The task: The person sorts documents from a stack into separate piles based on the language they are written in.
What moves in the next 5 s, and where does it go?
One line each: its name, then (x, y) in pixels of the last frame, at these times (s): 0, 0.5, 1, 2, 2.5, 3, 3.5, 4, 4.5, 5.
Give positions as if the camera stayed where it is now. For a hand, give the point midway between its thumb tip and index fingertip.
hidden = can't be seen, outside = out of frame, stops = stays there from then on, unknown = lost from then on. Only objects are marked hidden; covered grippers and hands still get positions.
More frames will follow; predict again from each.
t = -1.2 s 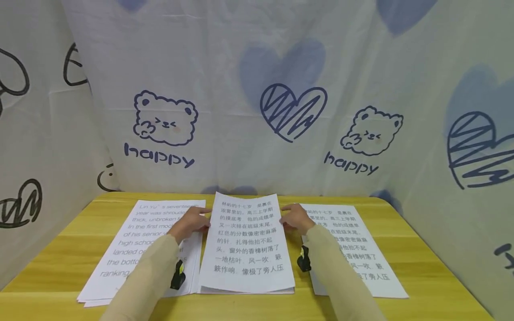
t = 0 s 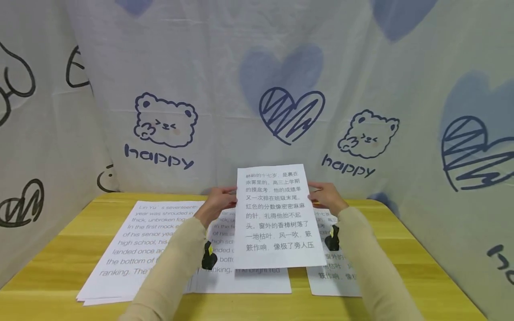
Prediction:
white sheet with Chinese text: (276, 214) (313, 222) (335, 237) (335, 243) stops
left hand: (237, 192) (271, 201) (292, 216) (298, 225) (300, 225) (292, 213) (233, 209) (216, 215) (213, 225) (213, 223)
right hand: (304, 188) (337, 197) (359, 214) (355, 226) (349, 220) (306, 203) (286, 213) (277, 220) (275, 223) (274, 223)

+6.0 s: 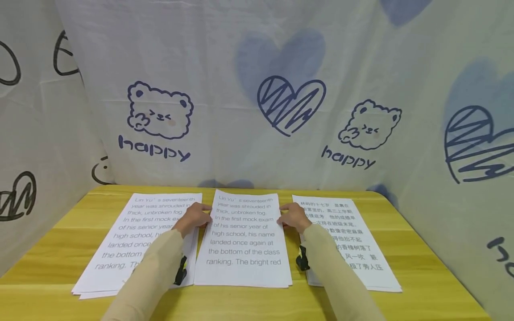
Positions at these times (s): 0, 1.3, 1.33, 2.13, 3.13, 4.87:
white sheet with English text: (246, 235) (247, 217) (247, 216) (237, 206) (174, 216) hidden
left hand: (212, 212) (211, 206) (211, 205) (203, 182) (144, 195) unknown
right hand: (276, 212) (277, 204) (278, 204) (271, 185) (217, 195) (208, 202)

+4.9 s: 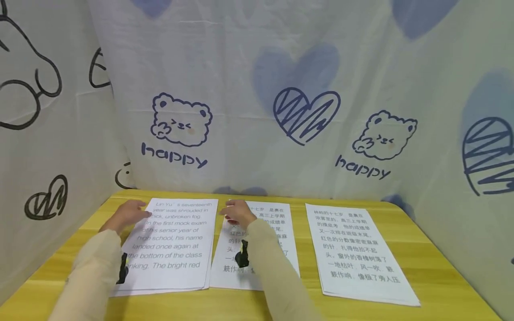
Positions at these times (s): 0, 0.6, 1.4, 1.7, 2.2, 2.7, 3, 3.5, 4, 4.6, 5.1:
white sheet with Chinese text: (256, 242) (256, 242) (256, 242) (262, 241) (263, 241) (266, 239) (262, 239) (260, 226) (268, 215) (314, 220) (352, 236)
right hand: (223, 207) (271, 202) (285, 224) (282, 229) (282, 227) (289, 221) (290, 217) (287, 203) (297, 192) (337, 195) (373, 213)

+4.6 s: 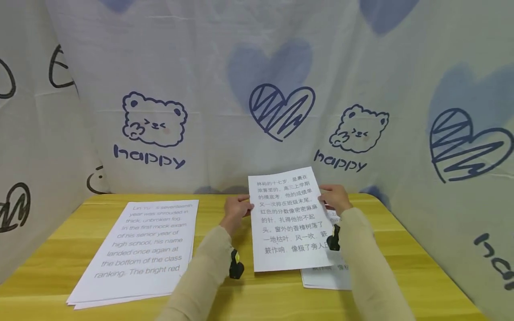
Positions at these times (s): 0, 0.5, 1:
white sheet with Chinese text: (288, 218) (325, 231) (330, 239)
left hand: (251, 198) (285, 211) (289, 214)
right hand: (316, 190) (351, 206) unknown

